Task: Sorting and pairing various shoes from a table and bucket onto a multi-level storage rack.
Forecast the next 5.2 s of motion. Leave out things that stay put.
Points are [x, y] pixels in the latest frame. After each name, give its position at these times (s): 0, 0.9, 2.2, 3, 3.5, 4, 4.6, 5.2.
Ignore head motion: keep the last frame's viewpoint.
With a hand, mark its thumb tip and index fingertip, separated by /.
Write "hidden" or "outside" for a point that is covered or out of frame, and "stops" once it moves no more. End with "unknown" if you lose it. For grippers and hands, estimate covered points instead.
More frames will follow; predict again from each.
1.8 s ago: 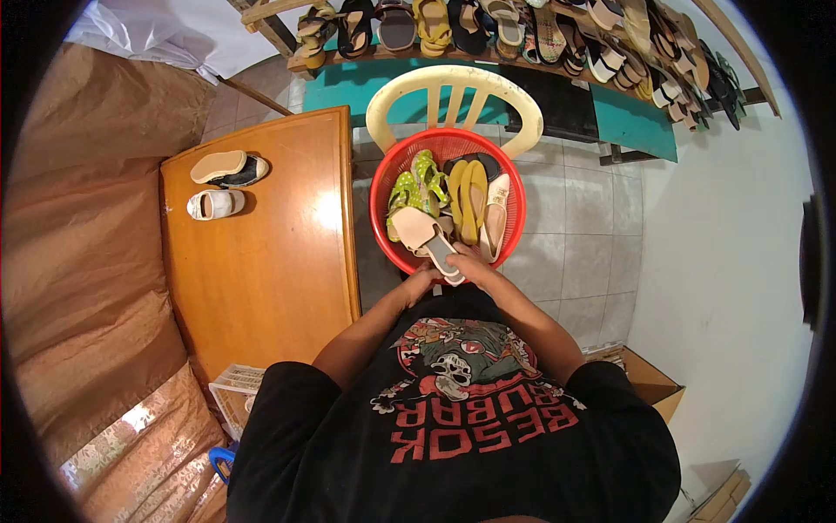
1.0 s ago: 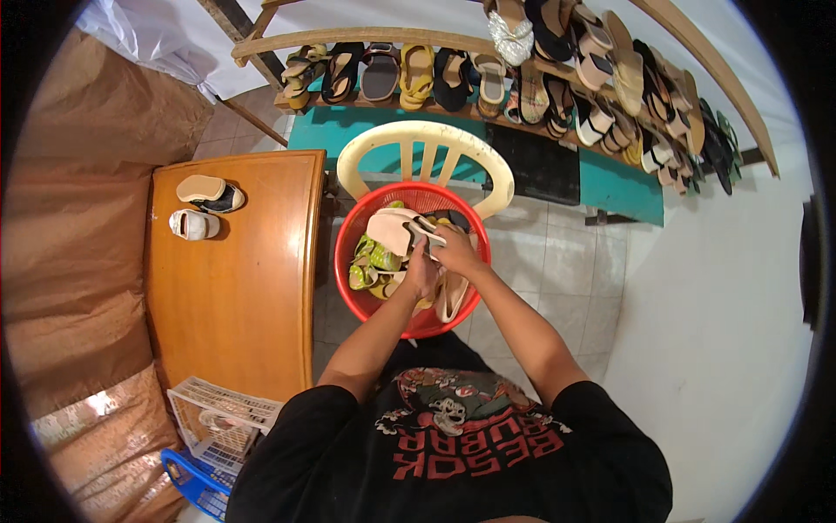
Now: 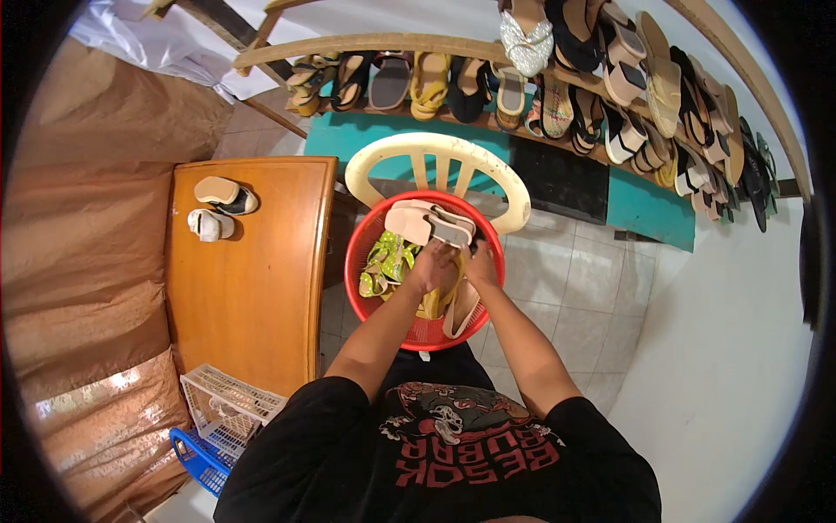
pair of white lace-up flats: [212, 225] [212, 225] [209, 228] [263, 291] [271, 264] [294, 254] [348, 266] [371, 264]
left hand: [437, 238]/[448, 236] [390, 275]/[401, 266] [261, 315]/[270, 298] [256, 303]/[274, 280] [259, 275]/[286, 250] [269, 260]/[301, 237] [319, 260]/[350, 249] [357, 261]/[380, 253]
right hand: [465, 246]/[475, 239] [414, 278]/[410, 273] [233, 236]/[222, 222] [277, 308]/[281, 300] [291, 280]/[294, 265] [328, 301]/[312, 263] [368, 314]/[367, 268] [383, 290]/[399, 263]

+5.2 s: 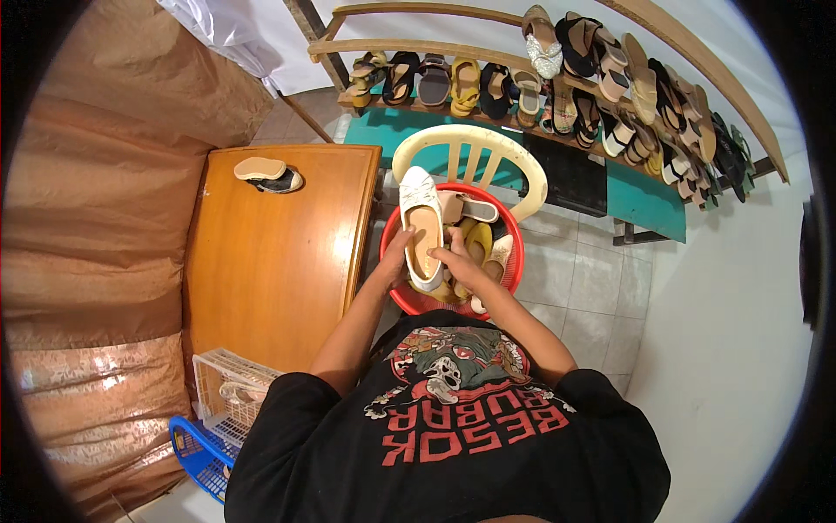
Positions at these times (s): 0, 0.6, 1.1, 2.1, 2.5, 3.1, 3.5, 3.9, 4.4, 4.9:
pair of white lace-up flats: [421, 229] [444, 255] [421, 289] [429, 280] [428, 278] [431, 289] stops
black espadrille with tan sole: [261, 169] [261, 169] [261, 169] [261, 169] [261, 169] [261, 169] [261, 169] [260, 167] [267, 176] [304, 225]
black espadrille with tan sole: [277, 183] [277, 183] [277, 183] [277, 183] [277, 183] [277, 183] [277, 183] [274, 181] [281, 192] [319, 244]
left hand: [409, 224]/[426, 223] [435, 250]/[437, 243] [418, 285]/[425, 284] [425, 278]/[433, 283] [416, 280]/[424, 281] [382, 256]/[393, 254] [325, 252]/[337, 247] [290, 284]/[304, 278] [294, 269]/[307, 262] [293, 253]/[317, 242]
right hand: [432, 249]/[443, 232] [452, 257]/[457, 246] [432, 284]/[434, 270] [432, 298]/[431, 293] [425, 294]/[422, 291] [383, 258]/[379, 253] [330, 203]/[333, 198] [299, 174]/[313, 181] [314, 187]/[320, 194] [366, 244]/[366, 243]

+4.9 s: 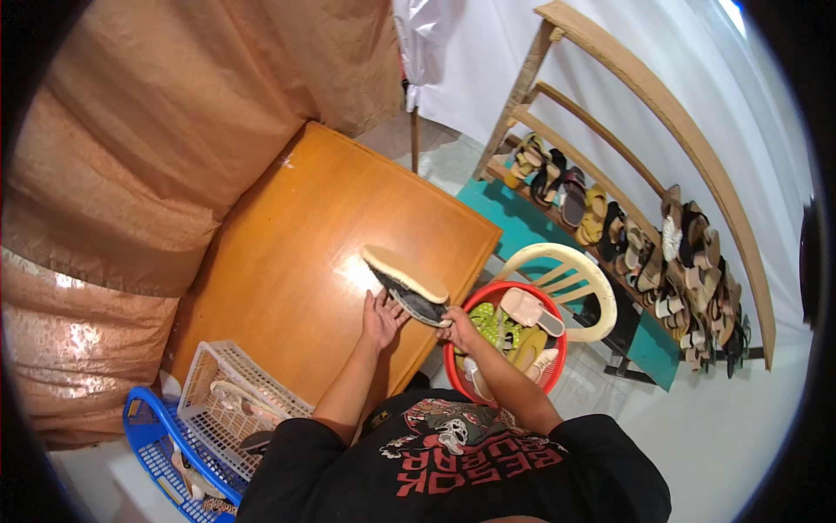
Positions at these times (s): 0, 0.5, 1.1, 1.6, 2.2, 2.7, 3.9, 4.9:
black espadrille with tan sole: [405, 273] [443, 288] [507, 319] [530, 333] [544, 364] [561, 389] [603, 379] [577, 387]
black espadrille with tan sole: [413, 299] [449, 318] [472, 290] [499, 303] [512, 336] [445, 341] [496, 305] [553, 310]
left hand: [370, 290]/[393, 286] [396, 270]/[416, 262] [443, 257]/[468, 259] [453, 268]/[487, 262] [459, 290]/[490, 284] [385, 315]/[432, 295] [463, 262]/[500, 262] [518, 273]/[548, 279]
right hand: [445, 314]/[443, 311] [476, 333]/[475, 322] [511, 345]/[519, 322] [523, 358]/[547, 332] [532, 382]/[543, 333] [573, 387]/[540, 356] [583, 402]/[565, 385] [547, 398]/[572, 364]

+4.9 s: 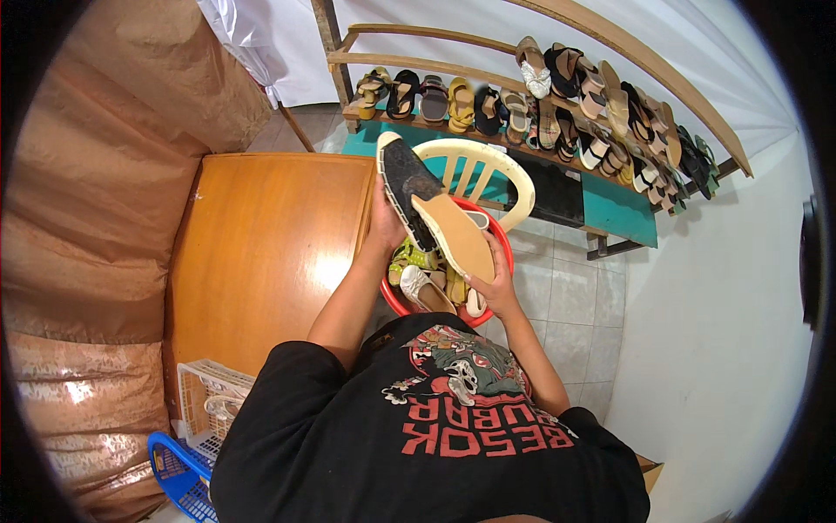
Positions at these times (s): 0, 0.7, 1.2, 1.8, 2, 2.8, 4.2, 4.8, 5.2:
pair of cream heeled slide sandals: [475, 220] [475, 220] [475, 220] [475, 220] [475, 220] [475, 220] [475, 220] [452, 215] [450, 217]
black espadrille with tan sole: [453, 235] [462, 241] [453, 246] [455, 278] [468, 272] [492, 277] [483, 279] stops
black espadrille with tan sole: [409, 184] [434, 197] [423, 209] [438, 257] [455, 250] [489, 256] [493, 286] stops
left hand: [378, 176]/[415, 170] [398, 196]/[432, 188] [383, 214]/[416, 204] [426, 275]/[444, 276] [450, 268]/[464, 275] [487, 284]/[476, 287] [420, 298]/[424, 302] [400, 294]/[405, 297] [391, 288]/[389, 290]
right hand: [467, 278]/[482, 234] [460, 271]/[478, 228] [452, 277]/[465, 230] [451, 300]/[464, 268] [458, 294]/[476, 272] [476, 296]/[501, 285] [465, 293]/[465, 281] [465, 246]/[469, 220] [467, 228]/[472, 208]

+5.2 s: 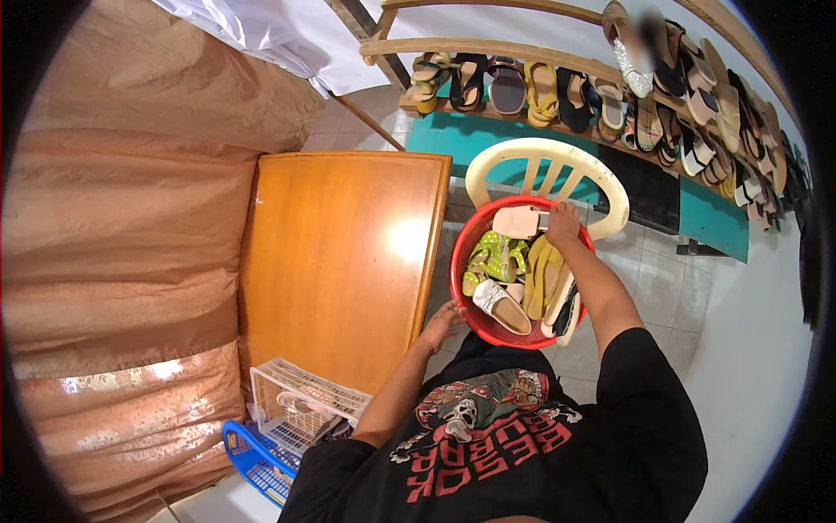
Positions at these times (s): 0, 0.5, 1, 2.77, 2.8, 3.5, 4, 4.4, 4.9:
pair of cream heeled slide sandals: [529, 222] [524, 227] [529, 231] [549, 255] [549, 257] [567, 260] [564, 228] [555, 183] [548, 155]
left hand: [460, 305]/[461, 300] [447, 313]/[446, 307] [441, 290]/[444, 282] [519, 243]/[545, 243] [518, 243]/[544, 242] [536, 242]/[559, 236] [542, 218]/[561, 218] [536, 174]/[550, 167] [530, 149]/[543, 141]
right hand: [549, 229]/[555, 206] [533, 245]/[538, 216] [534, 247]/[549, 237] [582, 277]/[575, 263] [581, 280]/[574, 267] [581, 288]/[586, 260] [575, 268]/[582, 237] [565, 251]/[582, 201] [551, 223]/[579, 170]

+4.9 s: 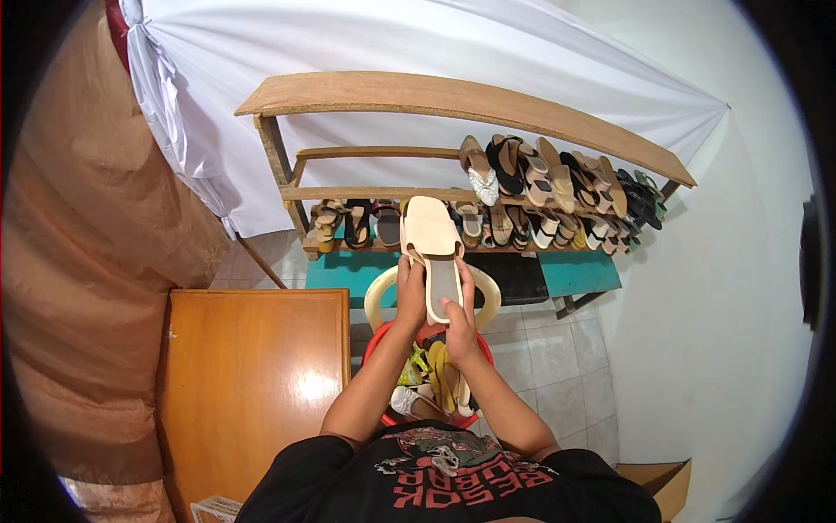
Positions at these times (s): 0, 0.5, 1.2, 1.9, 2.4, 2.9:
pair of cream heeled slide sandals: [435, 258] [447, 248] [466, 243] [441, 232] [443, 174] [439, 160]
left hand: [420, 261]/[427, 255] [431, 254]/[439, 240] [449, 254]/[439, 242] [429, 240]/[420, 231] [433, 181]/[420, 172] [430, 161]/[419, 159]
right hand: [446, 301]/[456, 263] [470, 278]/[470, 250] [490, 272]/[489, 251] [464, 258]/[466, 239] [461, 194]/[463, 178] [452, 171]/[455, 161]

